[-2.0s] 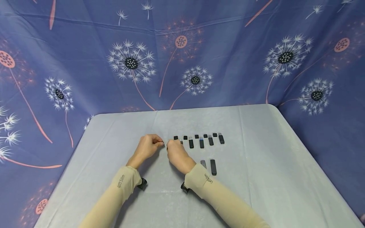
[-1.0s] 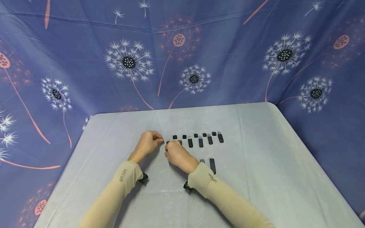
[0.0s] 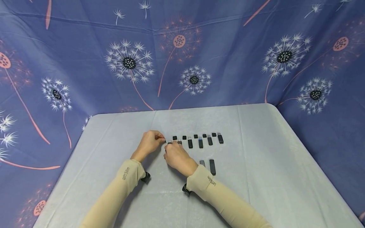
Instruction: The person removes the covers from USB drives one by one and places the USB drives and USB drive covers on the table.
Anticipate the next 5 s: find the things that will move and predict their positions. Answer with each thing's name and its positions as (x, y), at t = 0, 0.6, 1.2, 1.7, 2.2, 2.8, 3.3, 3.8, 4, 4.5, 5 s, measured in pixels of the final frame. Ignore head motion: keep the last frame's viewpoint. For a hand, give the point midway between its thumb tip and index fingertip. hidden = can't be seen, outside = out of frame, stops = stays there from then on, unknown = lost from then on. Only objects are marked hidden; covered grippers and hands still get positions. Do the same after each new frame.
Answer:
left hand: (168, 140) (169, 138) (169, 137) (169, 138) (168, 138) (176, 142) (179, 154) (186, 155) (190, 157) (198, 159) (202, 163)
right hand: (168, 156) (168, 156) (177, 154) (202, 152) (211, 153) (214, 160) (209, 163) (208, 164) (208, 165) (208, 168) (208, 172)

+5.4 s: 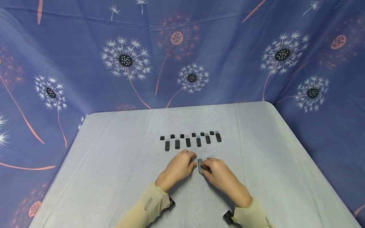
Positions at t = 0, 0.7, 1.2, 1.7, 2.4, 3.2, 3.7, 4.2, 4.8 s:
gray USB drive: (200, 167) (199, 167) (195, 166) (194, 166) (194, 158) (189, 155) stops
gray USB drive cover: (200, 160) (199, 161) (194, 162) (190, 163) (190, 156) (185, 152) stops
left hand: (200, 162) (203, 163) (199, 165) (197, 167) (198, 157) (189, 152) stops
right hand: (205, 171) (203, 173) (202, 173) (198, 171) (196, 166) (190, 163) stops

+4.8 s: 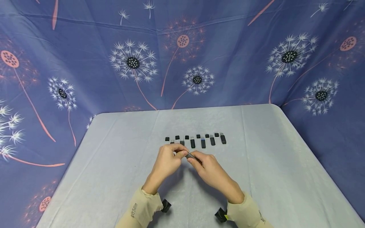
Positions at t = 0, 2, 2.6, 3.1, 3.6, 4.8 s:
gray USB drive: (193, 157) (194, 157) (205, 153) (205, 150) (202, 152) (189, 150)
gray USB drive cover: (188, 153) hidden (168, 141) (166, 143) (162, 142) (161, 141)
right hand: (192, 163) (197, 162) (207, 158) (208, 154) (206, 157) (194, 151)

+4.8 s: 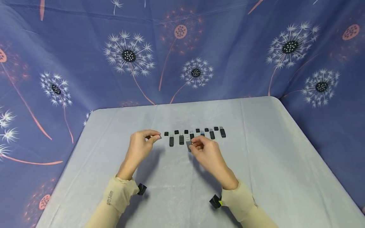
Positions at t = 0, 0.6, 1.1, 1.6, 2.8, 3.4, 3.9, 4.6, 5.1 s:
gray USB drive: (189, 145) (187, 146) (184, 146) (181, 144) (175, 141) (170, 140) (165, 140) (160, 141) (159, 143)
gray USB drive cover: (160, 137) (161, 138) (158, 139) (158, 141) (156, 144) (155, 145) (153, 145) (150, 144) (150, 144)
left hand: (163, 135) (164, 137) (161, 137) (162, 140) (159, 144) (158, 144) (156, 144) (154, 143) (153, 143)
right hand: (194, 146) (192, 147) (188, 147) (185, 144) (178, 141) (173, 140) (168, 139) (163, 141) (162, 143)

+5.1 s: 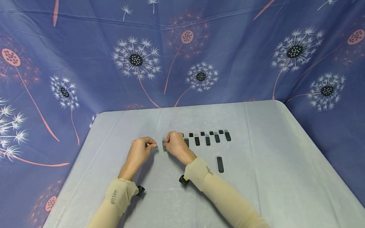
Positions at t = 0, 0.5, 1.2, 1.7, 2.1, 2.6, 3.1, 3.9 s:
gray USB drive cover: (156, 146) (158, 147) (158, 146) (158, 146) (157, 145) (159, 141) (160, 140) (161, 138)
left hand: (159, 146) (161, 146) (161, 145) (161, 145) (161, 144) (162, 140) (163, 139) (165, 137)
right hand: (167, 146) (169, 146) (170, 146) (172, 140) (182, 136) (199, 135) (216, 135) (223, 137)

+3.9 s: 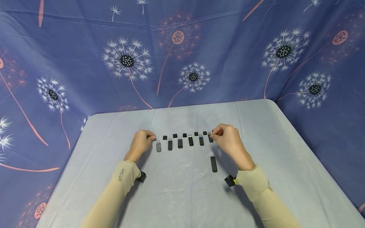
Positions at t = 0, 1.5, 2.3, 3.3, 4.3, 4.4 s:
black USB drive: (214, 164) (214, 164) (207, 164) (197, 157) (192, 157) (191, 157)
left hand: (158, 138) (181, 150) (198, 159) (198, 154) (194, 154) (194, 154)
right hand: (216, 137) (219, 164) (211, 167) (198, 159) (191, 161) (191, 162)

